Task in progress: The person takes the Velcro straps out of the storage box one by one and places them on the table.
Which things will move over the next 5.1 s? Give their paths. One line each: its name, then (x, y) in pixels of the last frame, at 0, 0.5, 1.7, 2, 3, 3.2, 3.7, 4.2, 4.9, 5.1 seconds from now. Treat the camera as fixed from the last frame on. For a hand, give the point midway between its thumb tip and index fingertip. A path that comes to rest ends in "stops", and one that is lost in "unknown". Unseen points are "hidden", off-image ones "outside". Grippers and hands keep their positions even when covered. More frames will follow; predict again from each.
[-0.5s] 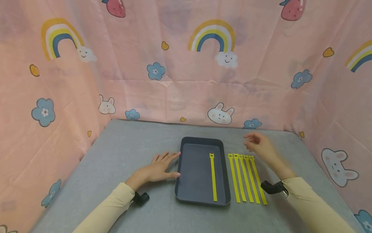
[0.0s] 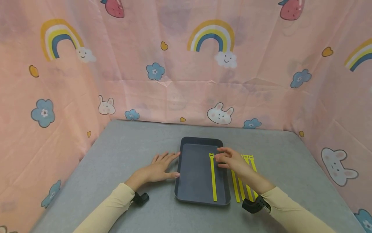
yellow Velcro strap: (213, 177) (213, 177) (200, 175) (200, 175) (200, 175) (200, 175) (199, 175) (199, 175) (198, 174) (197, 171)
right hand: (222, 152) (217, 154) (204, 153) (209, 140) (204, 150) (204, 151) (205, 153) (205, 154) (204, 152) (203, 149)

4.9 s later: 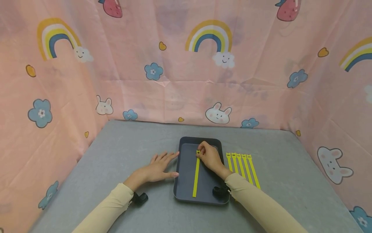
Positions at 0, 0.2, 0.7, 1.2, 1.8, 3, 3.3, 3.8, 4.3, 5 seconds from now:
yellow Velcro strap: (196, 174) (196, 171) (200, 164) (215, 153) (253, 155) (273, 176) (272, 178) (266, 178) (263, 180) (266, 180)
right hand: (202, 151) (202, 148) (204, 139) (223, 129) (260, 130) (275, 151) (273, 153) (269, 153) (264, 155) (268, 154)

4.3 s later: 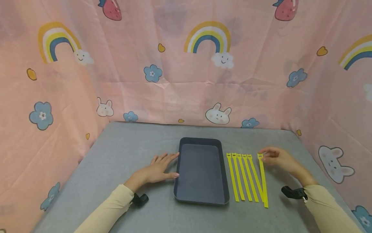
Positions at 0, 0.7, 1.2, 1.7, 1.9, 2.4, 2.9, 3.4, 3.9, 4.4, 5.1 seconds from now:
yellow Velcro strap: (263, 180) (267, 179) (270, 180) (266, 182) (266, 183) (266, 182) (264, 181) (264, 181) (263, 180) (267, 181) (310, 198)
right hand: (264, 155) (269, 154) (271, 154) (265, 159) (262, 159) (262, 158) (261, 156) (262, 157) (262, 157) (268, 158) (297, 175)

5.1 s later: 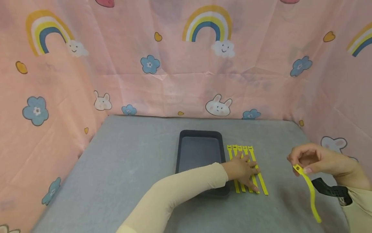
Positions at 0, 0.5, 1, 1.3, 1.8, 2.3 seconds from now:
yellow Velcro strap: (313, 192) (276, 182) (267, 171) (265, 169) stops
right hand: (300, 168) (274, 154) (267, 145) (265, 144) (261, 146) (260, 147)

